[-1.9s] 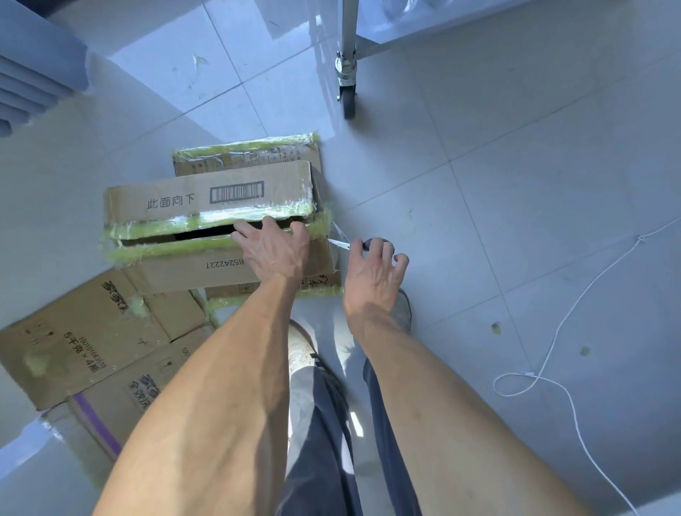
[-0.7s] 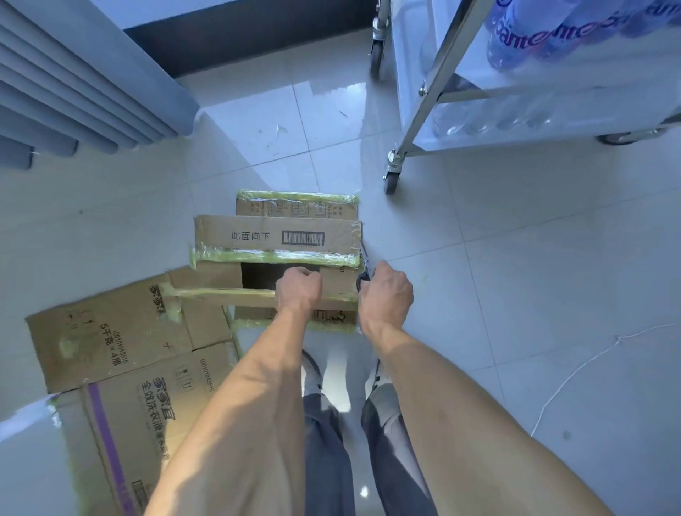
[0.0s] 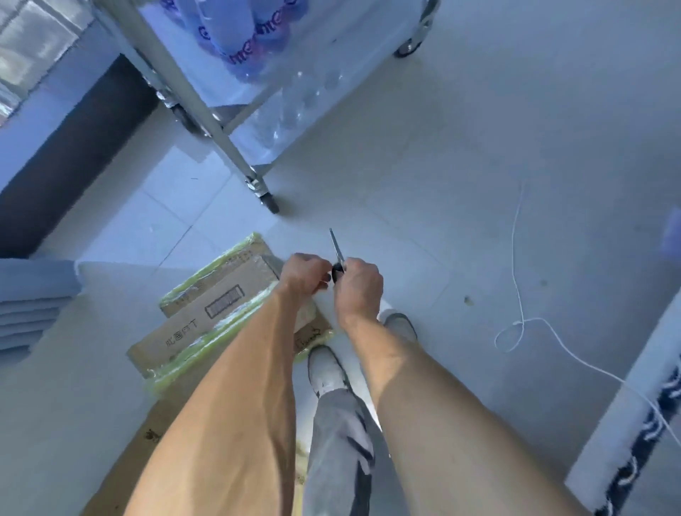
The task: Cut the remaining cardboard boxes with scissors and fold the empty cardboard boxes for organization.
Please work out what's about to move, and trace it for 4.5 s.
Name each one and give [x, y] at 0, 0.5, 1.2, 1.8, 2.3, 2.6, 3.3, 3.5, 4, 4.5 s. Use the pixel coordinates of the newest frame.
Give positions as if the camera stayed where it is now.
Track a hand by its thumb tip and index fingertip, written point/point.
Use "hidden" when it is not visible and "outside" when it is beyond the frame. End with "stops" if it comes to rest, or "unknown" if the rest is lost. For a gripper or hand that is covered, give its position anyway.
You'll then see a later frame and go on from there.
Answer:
black-handled scissors: [339, 261] [543, 315] [671, 509] outside outside outside outside hidden hidden hidden
left hand: [325, 273]/[331, 275] [546, 323]/[551, 325] outside outside outside [675, 410]/outside [418, 254]/[418, 238] [343, 260]/[339, 248] [252, 348]/[250, 347] [243, 390]/[227, 396]
right hand: [351, 269]/[347, 272] [565, 341]/[558, 336] outside outside outside [655, 468]/[674, 459] [470, 293]/[470, 285] [404, 279]/[402, 273] [300, 308]/[294, 305] [246, 353]/[230, 340]

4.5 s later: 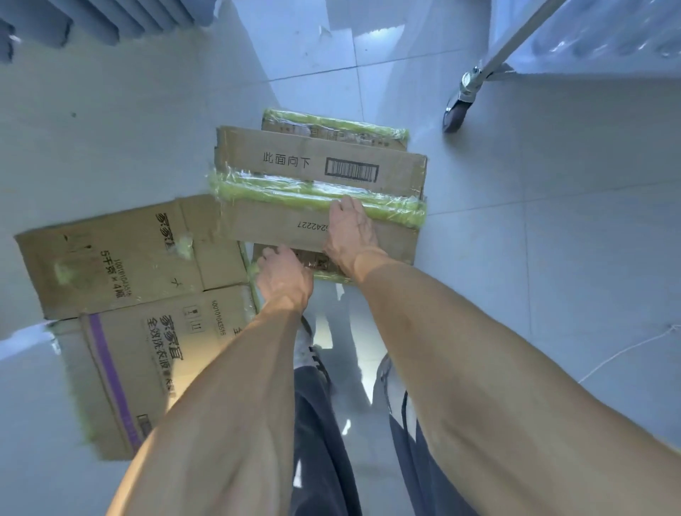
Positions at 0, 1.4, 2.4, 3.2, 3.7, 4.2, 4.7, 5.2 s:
CLEAR cardboard box with yellow-green tape: [321, 197] [258, 210] [273, 199] [285, 267] [289, 233] [296, 211] [314, 176] [323, 184]
left hand: [303, 266]/[282, 257] [288, 252]/[294, 250] [284, 156]/[275, 120] [281, 256]/[272, 241] [258, 336]/[256, 333] [332, 319]/[360, 317] [332, 283]/[331, 264] [343, 321]/[353, 324]
right hand: [339, 238]/[334, 210] [313, 254]/[323, 243] [299, 154]/[316, 114] [320, 252]/[324, 233] [255, 289]/[238, 261] [270, 268]/[253, 242] [286, 218]/[292, 186] [317, 237]/[310, 205]

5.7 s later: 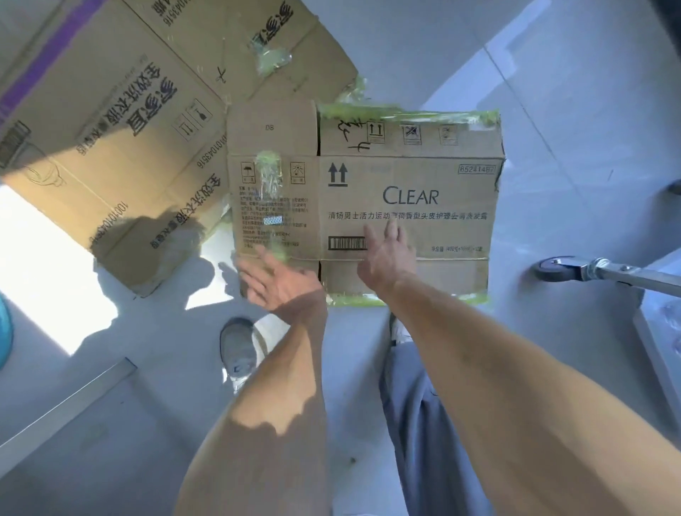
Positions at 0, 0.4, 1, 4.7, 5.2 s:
CLEAR cardboard box with yellow-green tape: [367, 202] [360, 199] [350, 196] outside outside
flattened cardboard with purple stripe: [144, 117] [144, 117] [144, 117] outside outside
left hand: [296, 276]/[252, 251] [291, 199]/[248, 204] [286, 198]/[232, 207] [118, 52]/[127, 59] unknown
right hand: [374, 257]/[370, 227] [379, 211]/[407, 198] [448, 187]/[480, 203] outside unknown

